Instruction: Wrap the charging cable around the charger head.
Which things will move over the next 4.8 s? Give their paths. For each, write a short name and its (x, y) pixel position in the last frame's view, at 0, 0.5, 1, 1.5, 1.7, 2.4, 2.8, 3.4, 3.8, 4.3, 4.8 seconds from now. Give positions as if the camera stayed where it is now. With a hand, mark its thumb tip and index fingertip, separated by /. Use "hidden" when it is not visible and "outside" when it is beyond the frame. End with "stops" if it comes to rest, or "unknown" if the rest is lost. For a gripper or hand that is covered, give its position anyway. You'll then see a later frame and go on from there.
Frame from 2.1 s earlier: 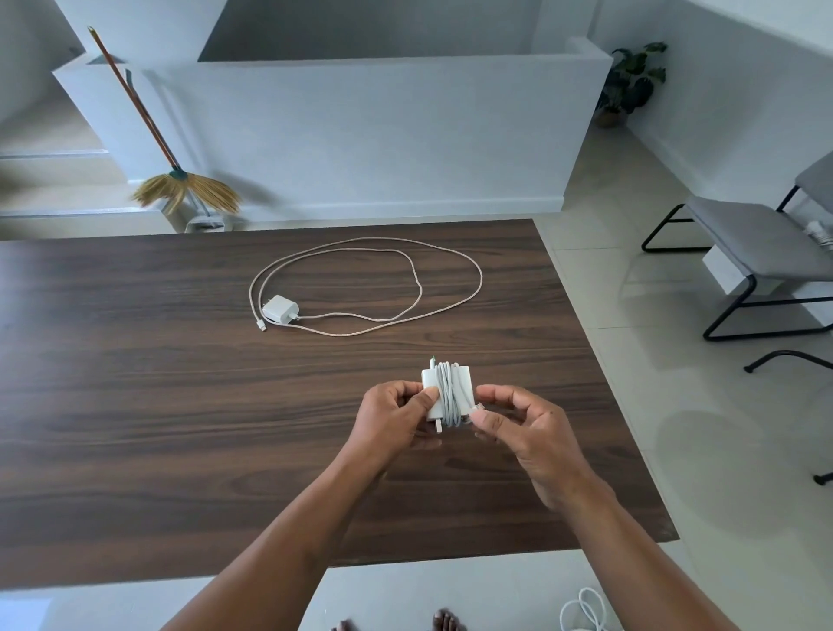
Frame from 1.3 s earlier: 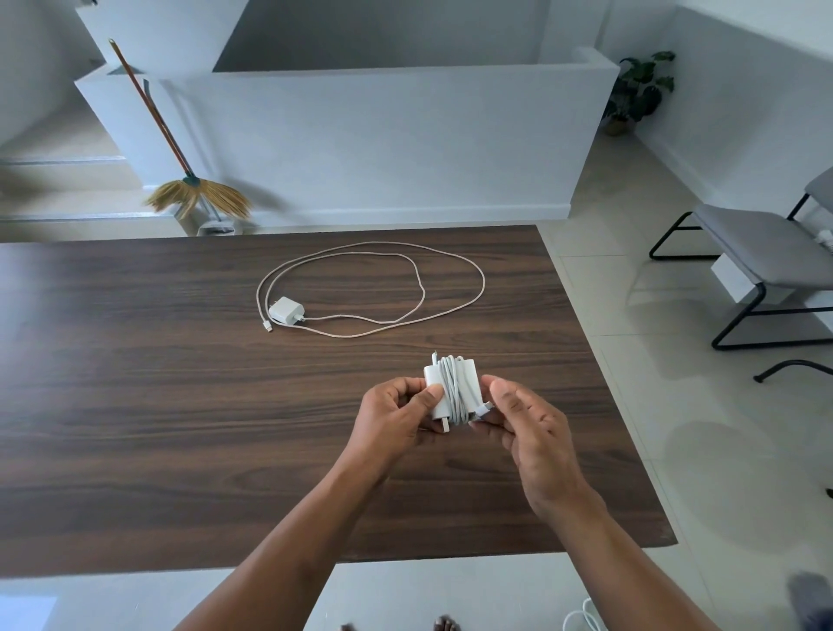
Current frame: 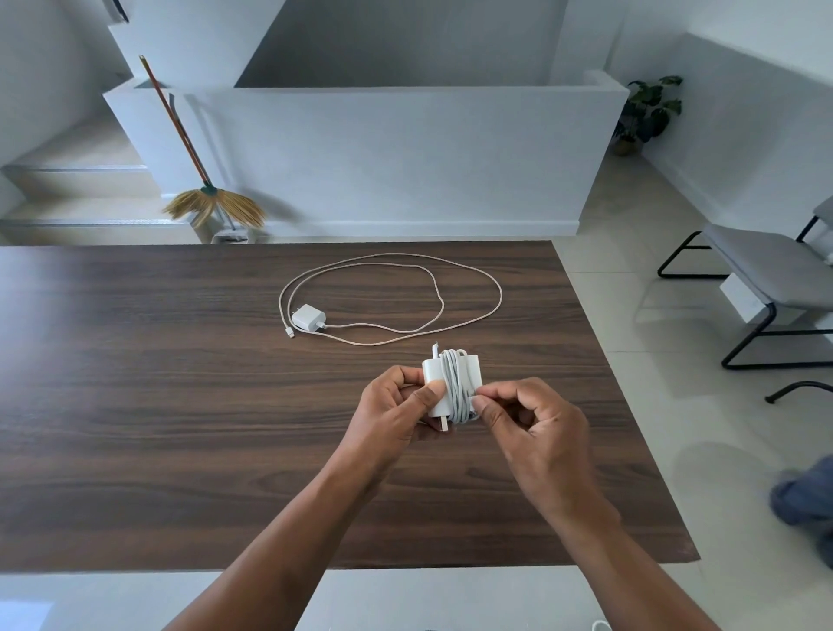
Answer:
large white charger with cable: (453, 385) (440, 376) (434, 368) (428, 367) (422, 371) (423, 366) (417, 367) (415, 366) (417, 365) (422, 371) (414, 355)
left hand: (437, 386)/(434, 386) (424, 379)/(424, 378) (418, 369)/(419, 367) (411, 371)/(411, 367) (407, 375)/(408, 372) (412, 373)/(405, 368) (401, 373)/(401, 369) (400, 369)/(402, 365) (404, 368)/(403, 365) (405, 374)/(408, 367) (397, 356)/(405, 354)
right hand: (476, 406)/(481, 395) (471, 404)/(469, 387) (456, 399)/(462, 388) (445, 388)/(446, 372) (434, 397)/(440, 377) (434, 396)/(441, 388) (432, 393)/(440, 378) (439, 395)/(439, 379) (432, 396)/(438, 384) (436, 400)/(440, 400) (437, 388)/(441, 377)

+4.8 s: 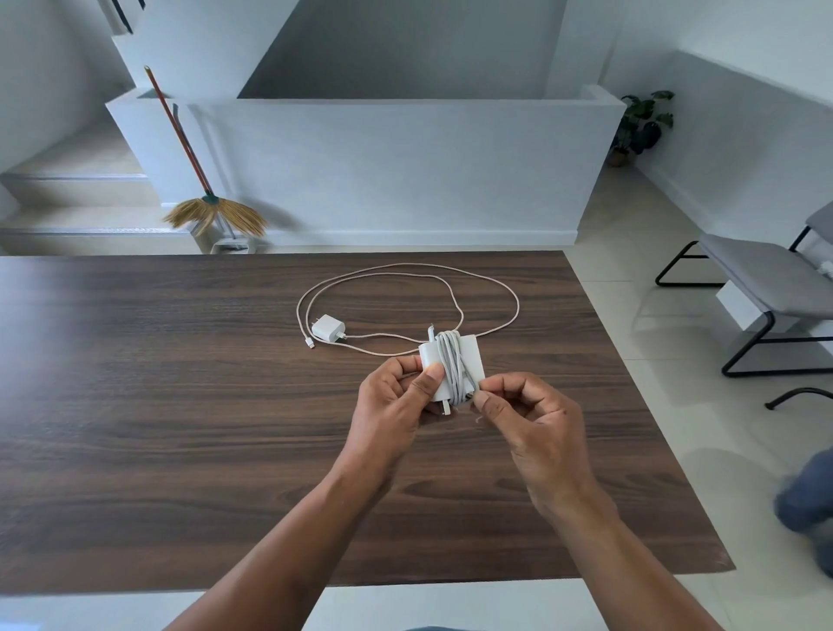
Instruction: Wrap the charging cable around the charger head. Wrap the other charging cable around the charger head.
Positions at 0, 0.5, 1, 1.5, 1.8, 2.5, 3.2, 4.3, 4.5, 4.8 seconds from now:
large white charger with cable: (452, 367) (467, 383) (485, 422) stops
small white charger with cable: (328, 329) (328, 329) (328, 329) (328, 329) (328, 329) (328, 327) (306, 303) (298, 276) (299, 292) (305, 295)
left hand: (437, 368)/(442, 366) (451, 385)/(459, 387) (472, 418)/(478, 426) (456, 418)/(463, 426) (418, 399)/(423, 399) (316, 334)/(333, 309) (301, 303)/(317, 312) (300, 281)/(301, 281) (301, 296)/(304, 294) (293, 303)/(302, 295)
right hand: (477, 400)/(482, 389) (497, 402)/(498, 393) (507, 428)/(506, 423) (513, 422)/(509, 424) (495, 385)/(491, 382) (358, 334)/(355, 325) (331, 273)/(329, 269) (307, 318)/(323, 337) (309, 268)/(316, 279) (319, 254)/(319, 266)

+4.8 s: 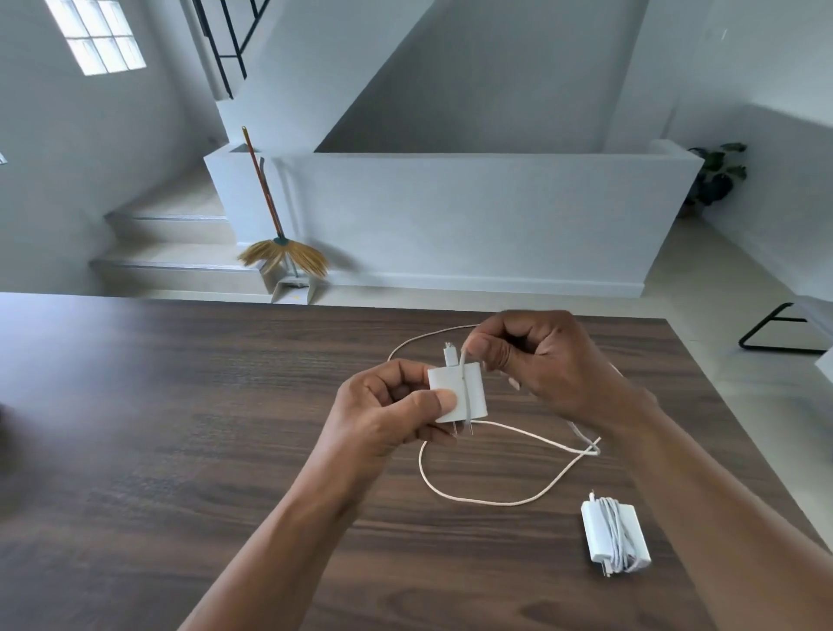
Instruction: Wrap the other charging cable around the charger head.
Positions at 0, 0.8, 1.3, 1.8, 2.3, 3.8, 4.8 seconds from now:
small white charger with cable: (458, 392) (467, 389) (487, 430) (451, 407) (458, 425) (501, 437) (487, 408)
left hand: (451, 404)/(450, 389) (458, 392)/(450, 384) (474, 433)/(473, 414) (440, 413)/(437, 399) (452, 432)/(433, 406) (487, 446)/(488, 421) (474, 405)/(474, 400)
right hand: (474, 346)/(470, 358) (479, 448)/(525, 477) (476, 352)/(478, 366) (471, 459)/(477, 484) (478, 453)/(512, 478) (521, 400)/(504, 419) (468, 468)/(479, 504)

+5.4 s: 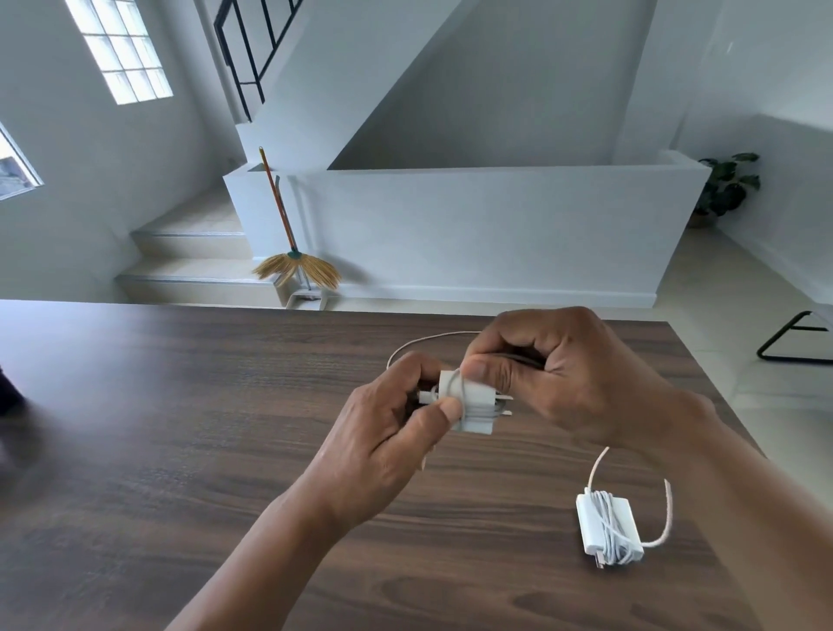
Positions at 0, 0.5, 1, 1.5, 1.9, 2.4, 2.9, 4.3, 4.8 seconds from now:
small white charger with cable: (467, 402) (459, 411) (442, 375) (470, 410) (467, 416) (441, 373) (452, 385) (446, 399) (469, 410)
left hand: (454, 398)/(456, 397) (442, 402)/(450, 400) (430, 367)/(430, 369) (465, 391)/(457, 396) (453, 400)/(453, 403) (424, 369)/(429, 374) (436, 376)/(439, 383) (436, 393)/(434, 396) (451, 405)/(458, 402)
right hand: (469, 369)/(471, 379) (462, 365)/(456, 380) (446, 432)/(476, 470) (465, 399)/(480, 404) (469, 380)/(477, 384) (459, 409)/(452, 431) (463, 434)/(493, 464) (467, 427)/(487, 451) (476, 345)/(476, 377)

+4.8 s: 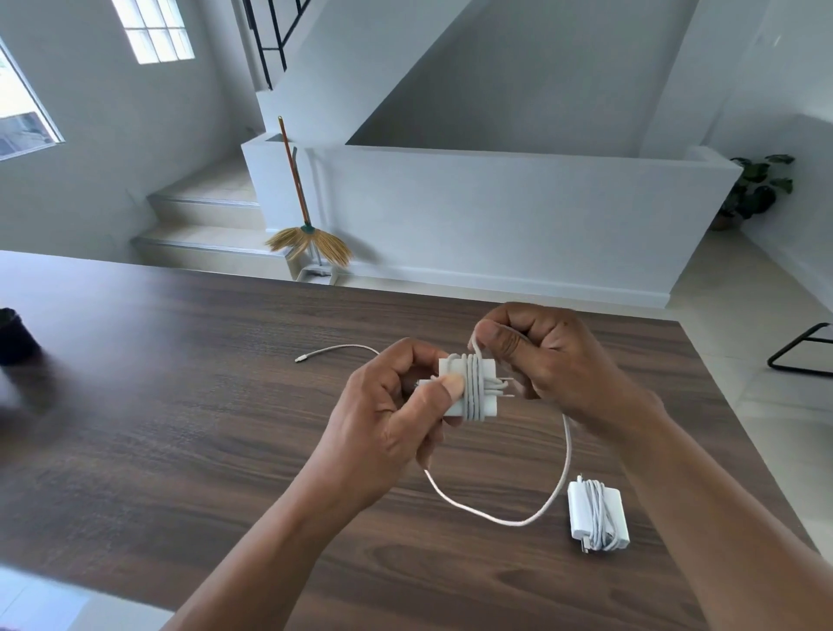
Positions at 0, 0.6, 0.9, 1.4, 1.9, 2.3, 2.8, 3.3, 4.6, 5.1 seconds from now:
small white charger with cable: (469, 388) (456, 360) (454, 366) (463, 393) (430, 354) (451, 370) (473, 383) (460, 357) (479, 406) (461, 367)
left hand: (451, 380)/(459, 380) (444, 356)/(446, 359) (445, 357)/(443, 364) (449, 385)/(452, 388) (417, 350)/(417, 352) (442, 362)/(438, 367) (459, 367)/(454, 377) (447, 342)/(448, 358) (463, 393)/(468, 402) (452, 360)/(448, 371)
right hand: (481, 326)/(478, 356) (466, 398)/(468, 429) (469, 419)/(487, 453) (471, 311)/(477, 339) (435, 406)/(435, 437) (465, 410)/(500, 438) (473, 332)/(492, 356) (465, 386)/(463, 413) (462, 394)/(476, 411) (461, 438)/(475, 472)

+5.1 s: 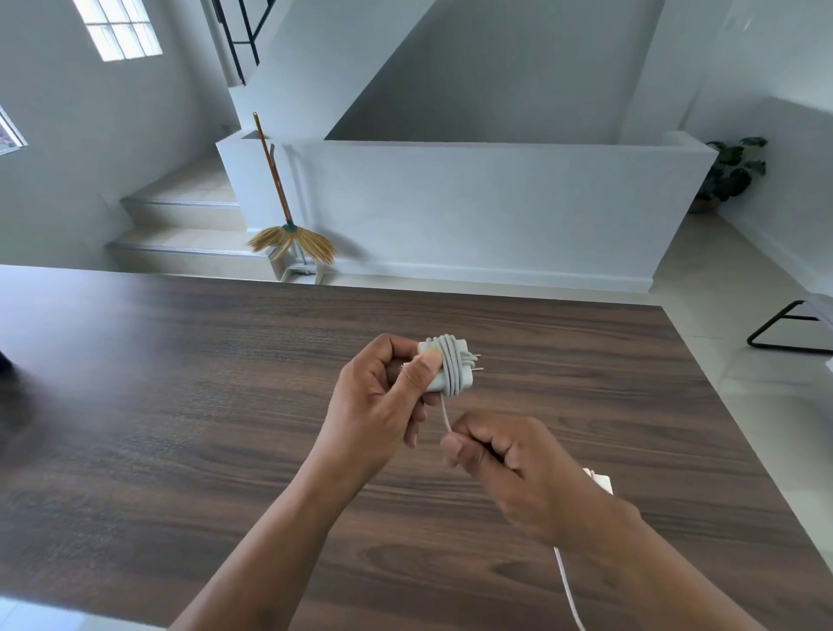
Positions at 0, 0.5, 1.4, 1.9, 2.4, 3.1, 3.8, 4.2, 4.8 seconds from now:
small white charger with cable: (446, 364) (475, 400) (460, 372) (460, 377) (484, 406) (489, 400) (473, 364) stops
left hand: (436, 357)/(434, 368) (460, 388)/(461, 393) (442, 361)/(450, 373) (448, 369)/(445, 375) (470, 392)/(472, 396) (470, 388)/(485, 408) (447, 355)/(463, 374) (443, 353)/(463, 364) (453, 356)/(469, 355)
right hand: (449, 436)/(464, 470) (472, 340)/(486, 368) (463, 420)/(477, 457) (482, 413)/(513, 450) (475, 340)/(499, 371) (494, 357)/(487, 400) (482, 416)/(482, 421) (485, 424)/(489, 406) (505, 381)/(511, 373)

